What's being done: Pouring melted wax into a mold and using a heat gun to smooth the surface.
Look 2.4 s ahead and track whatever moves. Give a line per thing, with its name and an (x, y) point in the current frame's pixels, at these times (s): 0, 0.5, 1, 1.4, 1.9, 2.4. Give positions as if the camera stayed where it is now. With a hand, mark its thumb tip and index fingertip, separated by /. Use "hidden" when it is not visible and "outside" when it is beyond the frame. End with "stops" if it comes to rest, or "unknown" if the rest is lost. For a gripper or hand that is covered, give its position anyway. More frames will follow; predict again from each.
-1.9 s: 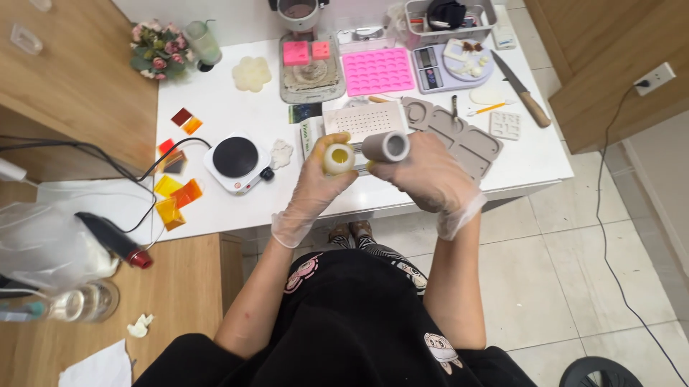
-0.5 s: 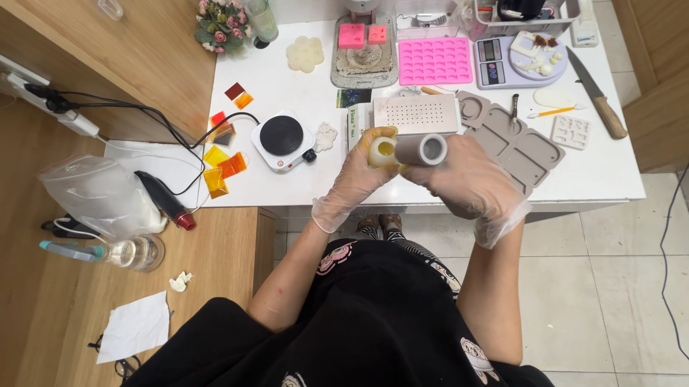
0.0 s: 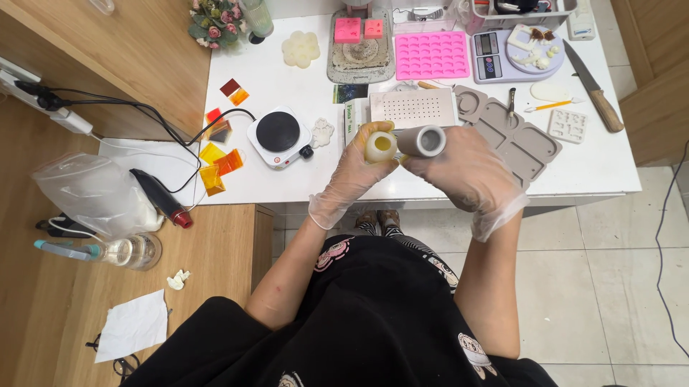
right hand: (404, 167)/(423, 153) (395, 174)/(408, 160) (399, 166)/(415, 156) (395, 170)/(410, 163) (395, 158)/(414, 153) (393, 169)/(412, 162)

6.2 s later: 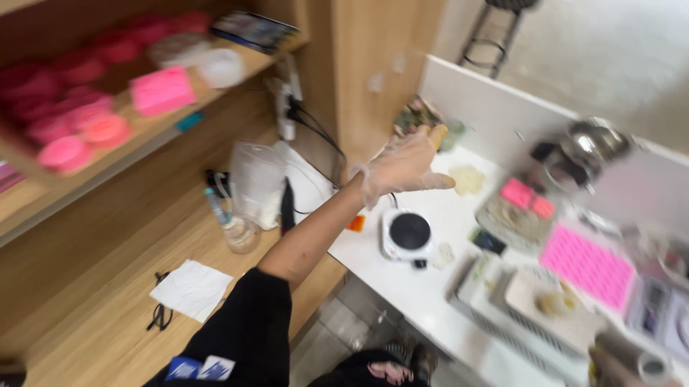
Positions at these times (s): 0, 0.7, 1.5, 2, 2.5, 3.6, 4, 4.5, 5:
gray heat gun: hidden outside (639, 330) (638, 325) (642, 326) (640, 332) (638, 330) stops
left hand: (450, 186)/(440, 134) (566, 341)/(560, 278) (580, 341)/(585, 304) (576, 339)/(582, 308) (575, 338)/(582, 307) (563, 335)/(585, 294) (560, 332)/(575, 297) (556, 331)/(573, 295) (564, 337)/(571, 302)

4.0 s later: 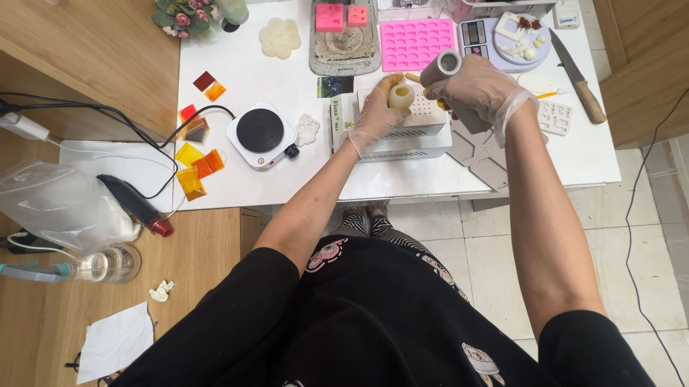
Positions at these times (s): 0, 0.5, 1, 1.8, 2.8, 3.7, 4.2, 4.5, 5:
gray heat gun: (442, 69) (440, 67) (439, 68) (434, 69) (432, 71) (430, 69) (428, 74) stops
right hand: (428, 93)/(441, 97) (428, 93)/(440, 97) (428, 93)/(439, 99) (425, 95)/(434, 97) (424, 96)/(432, 97) (420, 94)/(428, 93) (418, 99)/(424, 94) (419, 99)/(427, 99) (418, 102)/(428, 104)

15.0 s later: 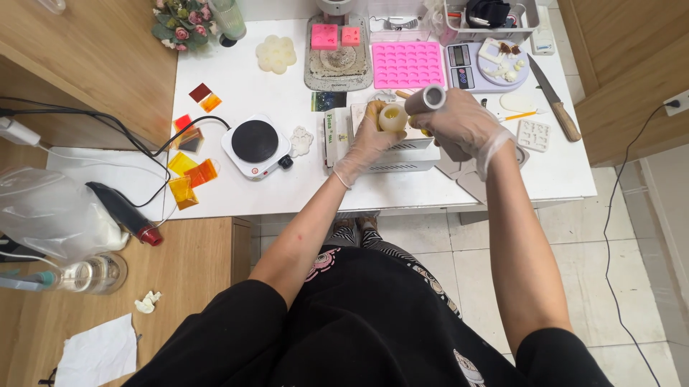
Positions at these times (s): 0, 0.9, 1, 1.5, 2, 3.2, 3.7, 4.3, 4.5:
translucent white mold with yellow wax: (392, 118) (385, 160) (382, 165) (378, 176) stops
gray heat gun: (426, 102) (425, 159) (420, 162) (414, 168) (415, 167) (417, 167) (414, 169) stops
left hand: (407, 136)/(391, 108) (397, 183)/(391, 142) (390, 187)/(387, 146) (395, 193)/(384, 164) (387, 197)/(391, 162) (396, 193)/(388, 164) (393, 193)/(388, 163) (397, 197)/(388, 170) (396, 196)/(387, 168)
right hand: (412, 117)/(425, 122) (407, 181)/(418, 185) (402, 183)/(413, 188) (403, 190)/(411, 190) (410, 190)/(411, 188) (400, 191)/(412, 187) (398, 191)/(411, 187) (395, 193)/(405, 186) (400, 195)/(406, 191)

